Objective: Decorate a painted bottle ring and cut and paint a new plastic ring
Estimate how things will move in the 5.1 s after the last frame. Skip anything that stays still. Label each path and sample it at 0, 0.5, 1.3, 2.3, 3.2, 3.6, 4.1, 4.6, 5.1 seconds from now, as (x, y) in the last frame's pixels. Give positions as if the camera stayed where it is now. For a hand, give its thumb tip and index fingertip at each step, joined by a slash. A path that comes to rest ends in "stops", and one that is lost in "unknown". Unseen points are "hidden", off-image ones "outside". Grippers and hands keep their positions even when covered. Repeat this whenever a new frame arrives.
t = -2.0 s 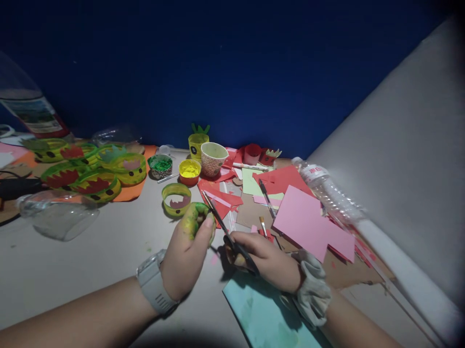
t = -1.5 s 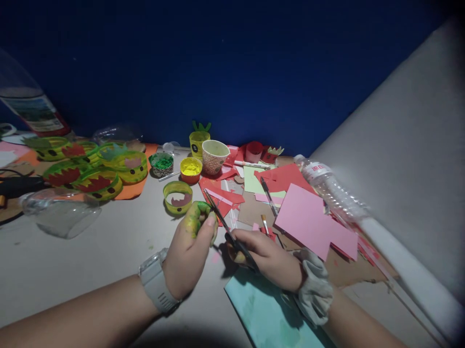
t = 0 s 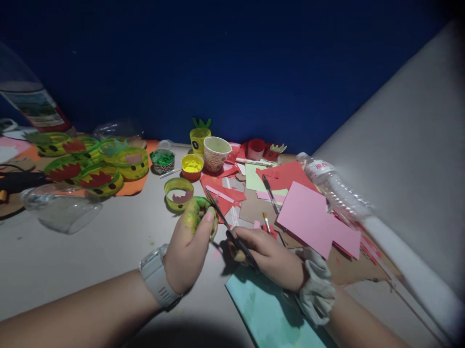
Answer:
black-handled scissors: (227, 226) (229, 226) (261, 202) (257, 203) (232, 230) (232, 226) (232, 224) (248, 206) (238, 206)
small paper eye cutout: (211, 209) (214, 212) (236, 224) (233, 223) (222, 216) (223, 214) (223, 213) (227, 214) (229, 212)
left hand: (209, 207)/(211, 220) (214, 210)/(214, 226) (234, 231)/(233, 239) (229, 223)/(226, 241) (220, 219)/(222, 228) (221, 219)/(223, 228) (222, 217)/(222, 230) (223, 218)/(223, 231) (227, 214)/(225, 229)
right hand: (226, 251)/(239, 254) (231, 254)/(237, 255) (235, 231)/(240, 222) (239, 232)/(243, 231) (224, 263)/(229, 253) (225, 259)/(227, 253) (225, 256)/(228, 252) (244, 221)/(252, 227) (254, 216)/(252, 211)

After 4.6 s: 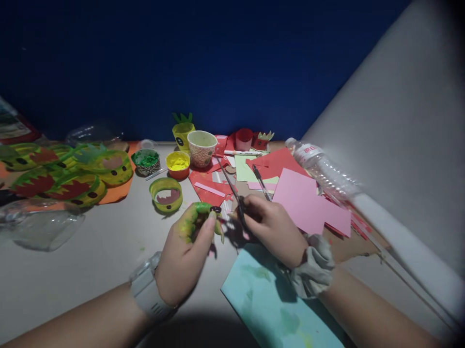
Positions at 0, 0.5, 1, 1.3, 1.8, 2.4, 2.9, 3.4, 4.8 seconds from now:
black-handled scissors: (238, 198) (230, 200) (230, 198) (228, 199) (228, 195) stops
small paper eye cutout: (216, 210) (218, 208) (220, 209) (220, 210) (225, 210) (226, 211) (224, 208) (226, 203) (215, 237)
yellow-green painted bottle ring with pink crown: (166, 195) (166, 195) (166, 195) (166, 195) (166, 195) (166, 195) (166, 195) (166, 195) (195, 230)
left hand: (212, 214)/(214, 228) (215, 210)/(215, 225) (217, 212)/(218, 226) (218, 211)/(219, 225) (222, 213)/(223, 227) (226, 215)/(227, 220) (222, 217)/(221, 218) (169, 212)/(145, 177) (192, 231)/(196, 218)
right hand: (236, 214)/(244, 219) (246, 208)/(244, 203) (243, 208)/(240, 195) (243, 205)/(240, 200) (239, 204)/(231, 196) (232, 209)/(233, 213) (231, 209)/(233, 213) (232, 202)/(232, 207) (224, 235)/(217, 242)

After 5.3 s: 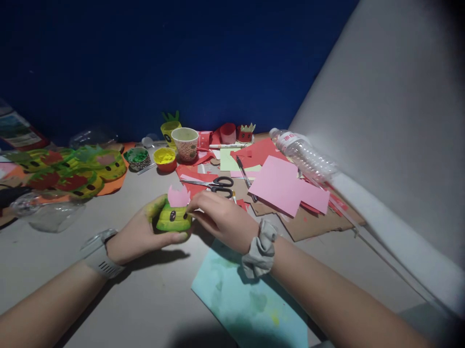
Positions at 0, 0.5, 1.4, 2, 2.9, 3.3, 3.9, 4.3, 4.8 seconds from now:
left hand: (186, 230)/(186, 202) (187, 225)/(185, 202) (188, 215)/(185, 201) (188, 217)/(187, 202) (187, 219)/(187, 202) (188, 221)/(188, 200) (187, 222)/(187, 200) (188, 223)/(189, 200) (185, 226)/(188, 198)
right hand: (194, 213)/(189, 218) (191, 212)/(189, 217) (191, 213)/(189, 214) (192, 211)/(191, 215) (192, 205)/(192, 202) (182, 217)/(189, 211) stops

